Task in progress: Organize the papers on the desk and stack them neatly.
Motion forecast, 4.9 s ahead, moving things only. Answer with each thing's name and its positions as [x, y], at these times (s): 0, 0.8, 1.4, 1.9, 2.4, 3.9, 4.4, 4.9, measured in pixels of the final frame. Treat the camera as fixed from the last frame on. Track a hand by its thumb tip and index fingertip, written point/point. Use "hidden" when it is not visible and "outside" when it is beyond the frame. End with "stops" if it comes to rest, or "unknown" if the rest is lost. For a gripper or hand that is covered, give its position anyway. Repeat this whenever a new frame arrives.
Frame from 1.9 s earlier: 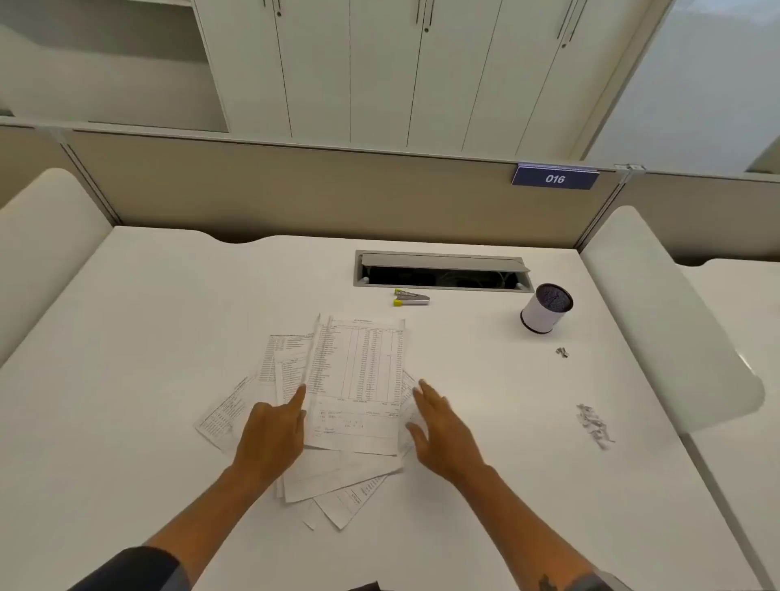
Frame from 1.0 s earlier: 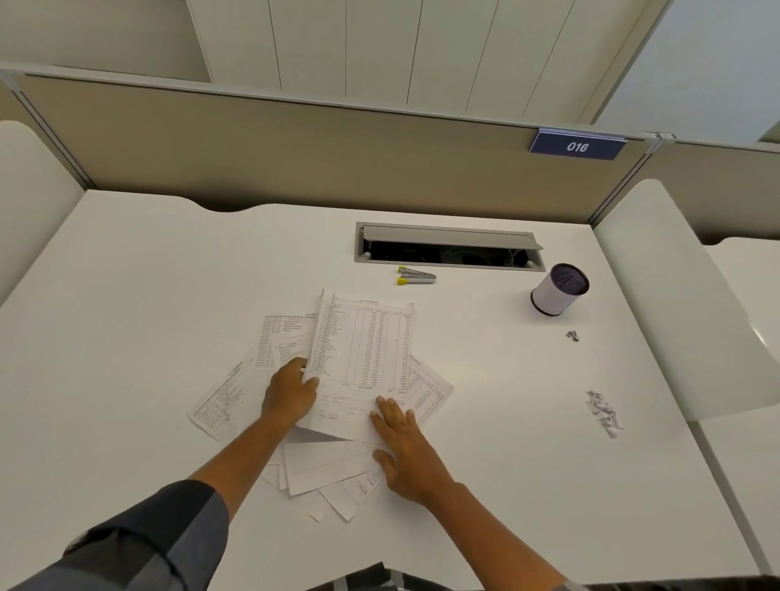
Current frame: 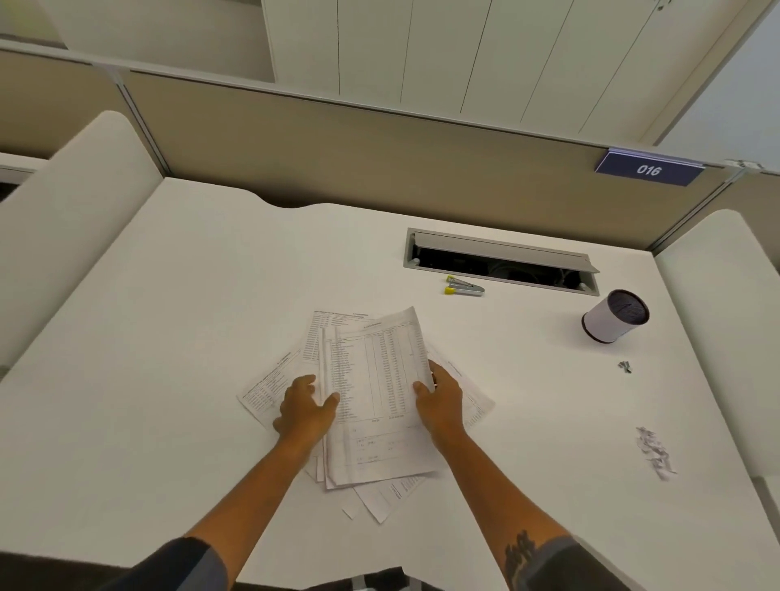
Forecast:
stack of printed papers: [375, 400] [422, 418] [474, 446] [423, 437] [420, 434] [409, 414] [412, 405] [404, 401]
left hand: [338, 392]/[315, 380] [386, 383]/[388, 372] [392, 412]/[366, 364] [368, 389]/[370, 406] [393, 421]/[388, 396] [330, 403]/[286, 366] [326, 406]/[295, 375] [316, 381]/[315, 369]
right hand: [417, 383]/[420, 362] [444, 398]/[466, 383] [507, 450]/[516, 440] [459, 422]/[466, 410] [453, 416]/[459, 406] [443, 411]/[448, 407] [447, 404]/[452, 400] [439, 396]/[442, 389]

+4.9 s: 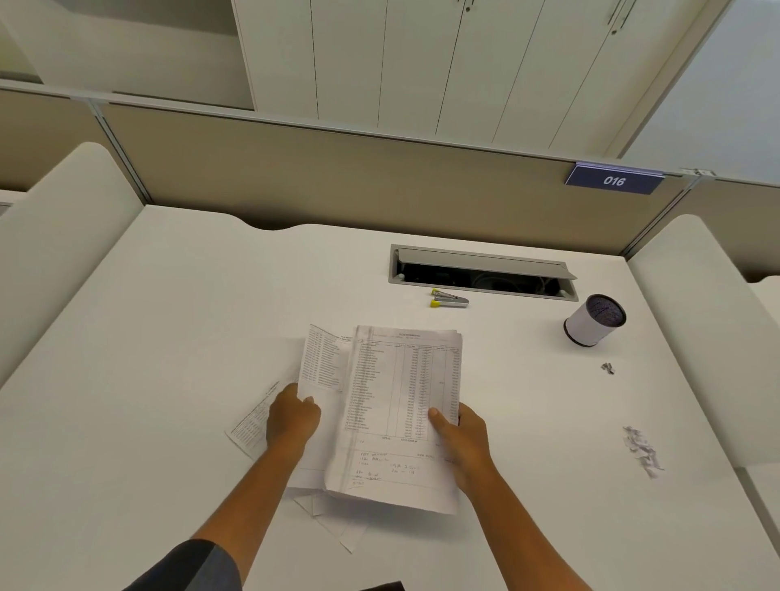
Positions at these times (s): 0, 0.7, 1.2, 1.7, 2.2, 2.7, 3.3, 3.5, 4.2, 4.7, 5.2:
stack of printed papers: [397, 417] [378, 402] [420, 425] [394, 422] [372, 419] [374, 419] [381, 416] [383, 399] [329, 452] [326, 452] [343, 424]
left hand: [308, 402]/[306, 390] [350, 396]/[343, 375] [401, 416]/[395, 390] [353, 413]/[335, 409] [350, 418]/[310, 409] [358, 403]/[328, 412] [351, 405]/[341, 382] [347, 399]/[336, 379] [322, 473]/[292, 479] [318, 460]/[263, 469] [309, 425]/[299, 413]
right hand: [432, 409]/[434, 402] [404, 391]/[413, 383] [447, 422]/[437, 411] [423, 412]/[431, 398] [404, 412]/[412, 395] [404, 411]/[412, 395] [406, 407]/[417, 391] [408, 393]/[427, 379] [376, 424]/[380, 395] [372, 430]/[373, 401] [375, 413]/[398, 377]

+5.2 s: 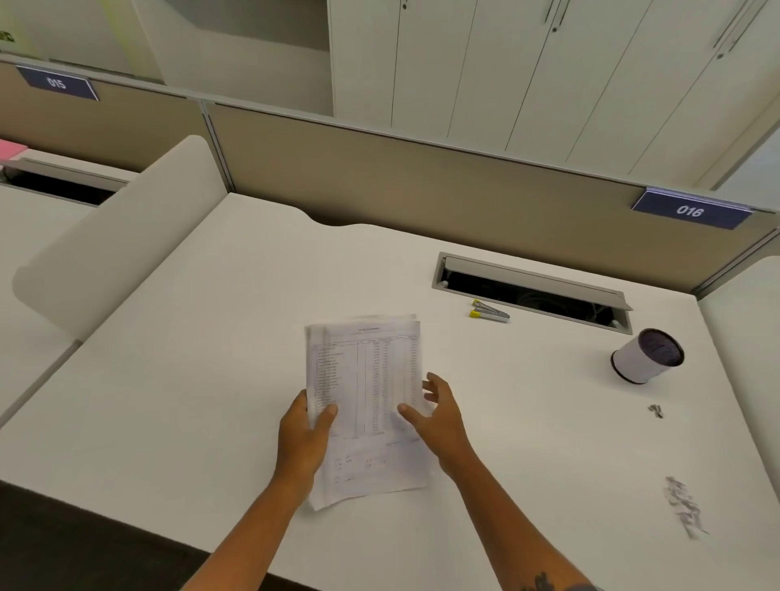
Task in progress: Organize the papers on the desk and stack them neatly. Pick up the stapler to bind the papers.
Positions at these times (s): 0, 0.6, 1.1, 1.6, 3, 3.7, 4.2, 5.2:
stack of printed papers: [367, 408] [431, 393] [432, 397] [437, 420] [421, 415] [423, 422] [441, 426] [444, 425]
small yellow and metal stapler: [490, 312] [490, 312] [490, 312] [490, 312] [490, 312] [484, 398] [427, 525] [408, 500]
left hand: [336, 401]/[329, 389] [393, 393]/[385, 370] [391, 398]/[389, 374] [357, 400]/[358, 393] [349, 442]/[352, 439] [367, 473]/[368, 466] [391, 482]/[390, 473] [395, 481]/[397, 473]
right hand: [398, 405]/[426, 376] [476, 414]/[490, 387] [483, 408]/[482, 395] [475, 387]/[475, 382] [484, 331]/[485, 298] [477, 389]/[473, 397] [421, 519]/[411, 522] [405, 484]/[392, 494]

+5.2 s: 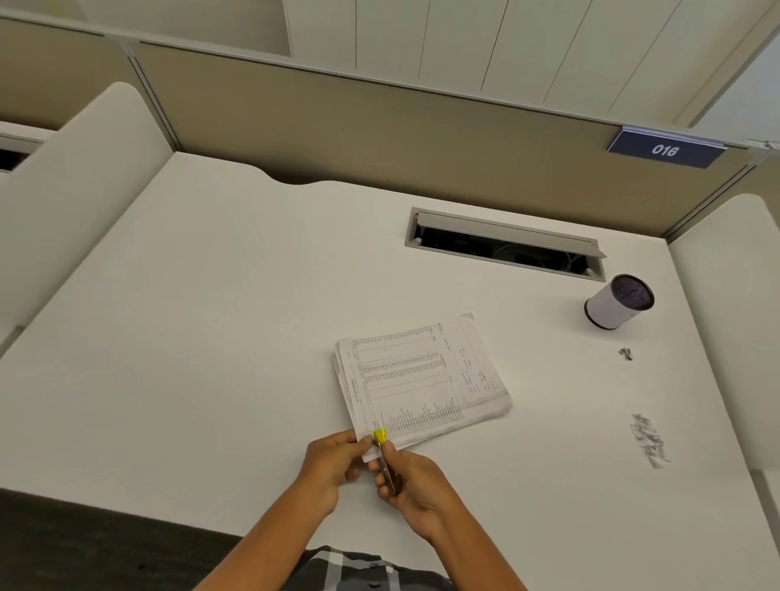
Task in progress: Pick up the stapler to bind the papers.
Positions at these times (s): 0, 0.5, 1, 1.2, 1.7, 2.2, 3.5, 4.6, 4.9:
stack of printed papers: [419, 384] [419, 383] [420, 383] [422, 382] [423, 382] [423, 381] [356, 374] [443, 369] [453, 364]
small yellow and metal stapler: [385, 459] [383, 459] [383, 464] [383, 464] [384, 464] [384, 454] [456, 435] [676, 455] [636, 375]
left hand: [373, 443]/[374, 435] [374, 424]/[381, 441] [383, 427]/[384, 441] [384, 425]/[383, 442] [383, 426]/[380, 442] [371, 418]/[375, 438] [404, 400]/[403, 391] [407, 303]/[421, 314] [455, 319]/[452, 320]
right hand: [382, 445]/[370, 455] [379, 444]/[371, 458] [379, 444]/[370, 462] [380, 443]/[371, 460] [380, 443]/[370, 461] [385, 440]/[369, 455] [423, 443]/[446, 481] [529, 423]/[553, 403] [507, 345]/[513, 330]

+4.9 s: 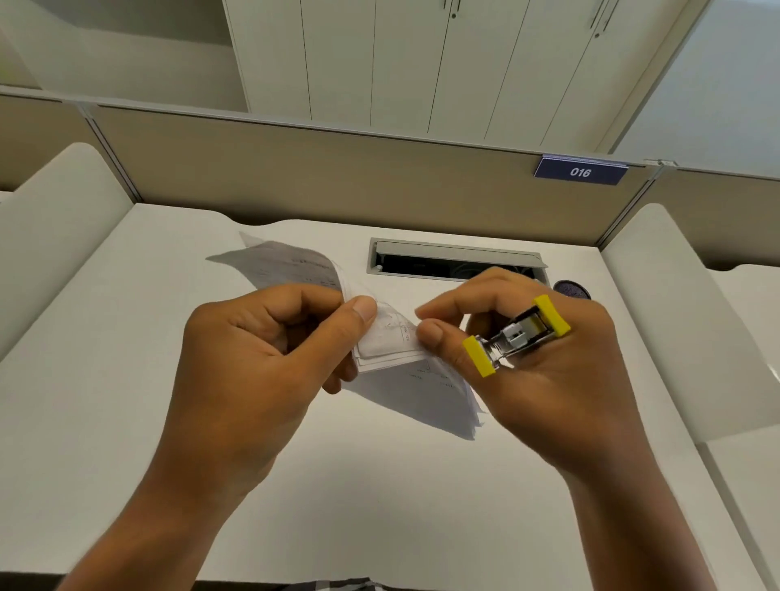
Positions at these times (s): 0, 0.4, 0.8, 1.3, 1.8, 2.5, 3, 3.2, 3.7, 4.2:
stack of printed papers: [384, 347] [375, 339] [422, 379] [435, 407] [367, 342] [364, 356] [371, 342] [364, 355] [370, 358] [375, 370]
small yellow and metal stapler: [517, 336] [486, 347] [521, 314] [552, 292] [421, 428] [459, 320] [422, 316] [417, 337] [420, 338] [505, 296]
left hand: [376, 307]/[377, 310] [366, 289]/[373, 299] [359, 230]/[391, 283] [374, 275]/[390, 300] [348, 324]/[370, 332] [343, 292]/[348, 284] [357, 286]/[358, 281] [366, 297]/[363, 294] [365, 310]/[362, 307] [354, 336]/[361, 330]
right hand: [430, 330]/[433, 318] [407, 330]/[411, 296] [429, 303]/[430, 312] [455, 308]/[441, 327] [405, 367]/[417, 312] [394, 323]/[390, 294] [398, 318]/[390, 293] [401, 347]/[393, 307] [385, 328]/[397, 312] [458, 306]/[459, 318]

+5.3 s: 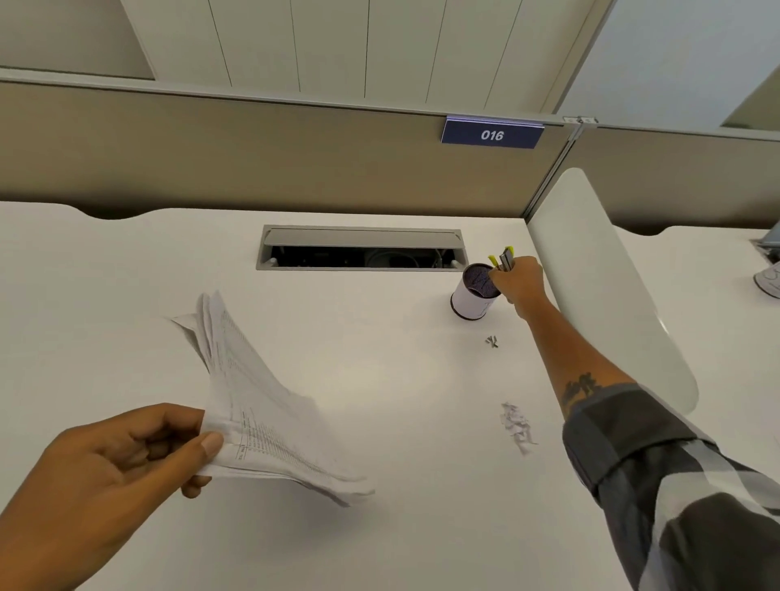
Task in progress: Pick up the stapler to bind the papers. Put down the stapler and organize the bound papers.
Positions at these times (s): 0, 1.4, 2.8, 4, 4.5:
stack of printed papers: [266, 414] [210, 426] [173, 426] [172, 405] [174, 471]
small yellow and metal stapler: [503, 260] [274, 419] [254, 440] stops
left hand: [190, 457]/[211, 427] [134, 422]/[144, 403] [93, 417]/[98, 398] [105, 420]/[89, 404] [71, 466]/[87, 448]
right hand: [498, 279]/[505, 281] [269, 394]/[290, 394] [320, 427]/[320, 371] [253, 404]/[245, 404] [216, 400]/[205, 405]

